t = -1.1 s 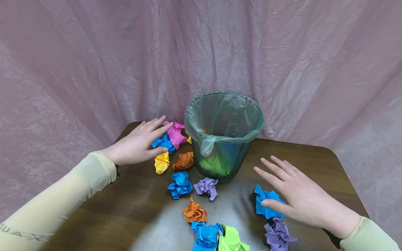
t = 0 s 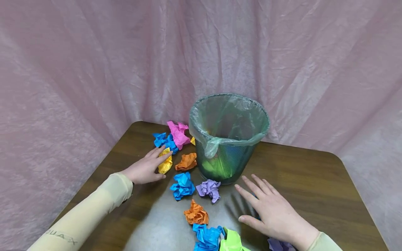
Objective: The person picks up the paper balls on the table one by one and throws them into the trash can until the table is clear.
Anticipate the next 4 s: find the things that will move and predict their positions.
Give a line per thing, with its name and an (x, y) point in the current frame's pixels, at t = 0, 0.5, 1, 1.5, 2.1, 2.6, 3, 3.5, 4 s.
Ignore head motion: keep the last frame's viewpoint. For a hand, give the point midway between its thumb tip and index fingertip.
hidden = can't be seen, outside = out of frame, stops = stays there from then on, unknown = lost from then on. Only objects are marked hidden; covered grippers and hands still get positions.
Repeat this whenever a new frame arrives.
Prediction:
yellow crumpled paper ball: (165, 162) (165, 162) (165, 162) (162, 167) (162, 168) (161, 170) (161, 171) (153, 164) (151, 149)
left hand: (168, 163) (174, 162) (167, 166) (164, 169) (163, 171) (163, 171) (162, 171) (156, 164) (155, 151)
right hand: (235, 200) (195, 211) (181, 208) (180, 207) (178, 202) (176, 203) (174, 204) (168, 205) (168, 207)

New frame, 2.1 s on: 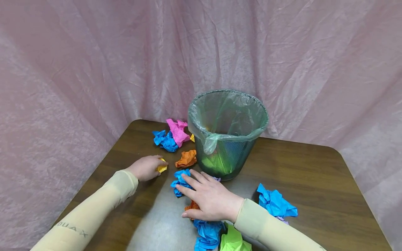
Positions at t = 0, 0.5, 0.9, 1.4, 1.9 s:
yellow crumpled paper ball: (161, 166) (161, 167) (161, 169) (153, 162) (150, 146)
left hand: (163, 169) (163, 168) (162, 169) (156, 162) (154, 149)
right hand: (178, 199) (176, 200) (174, 201) (168, 202) (168, 204)

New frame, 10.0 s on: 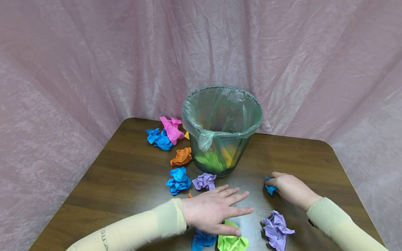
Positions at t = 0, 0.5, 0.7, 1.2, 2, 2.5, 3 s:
blue crumpled paper ball: (271, 186) (275, 184) (278, 180) (289, 169) (295, 160) (298, 149) (294, 129)
right hand: (269, 188) (272, 183) (274, 180) (284, 172) (289, 161) (293, 151) (289, 130)

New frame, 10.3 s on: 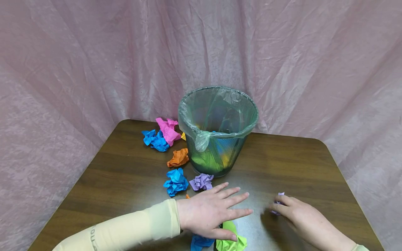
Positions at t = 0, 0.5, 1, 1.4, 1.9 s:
purple crumpled paper ball: (278, 204) (282, 194) (292, 182) (295, 171) (298, 153)
left hand: (242, 223) (248, 216) (250, 208) (255, 204) (248, 175)
right hand: (271, 211) (274, 199) (281, 190) (284, 178) (287, 160)

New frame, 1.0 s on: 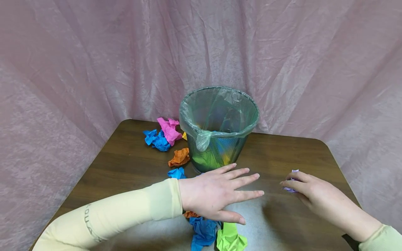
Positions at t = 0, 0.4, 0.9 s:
purple crumpled paper ball: (292, 182) (296, 170) (299, 153)
left hand: (251, 207) (256, 202) (248, 174)
right hand: (282, 189) (284, 178) (288, 160)

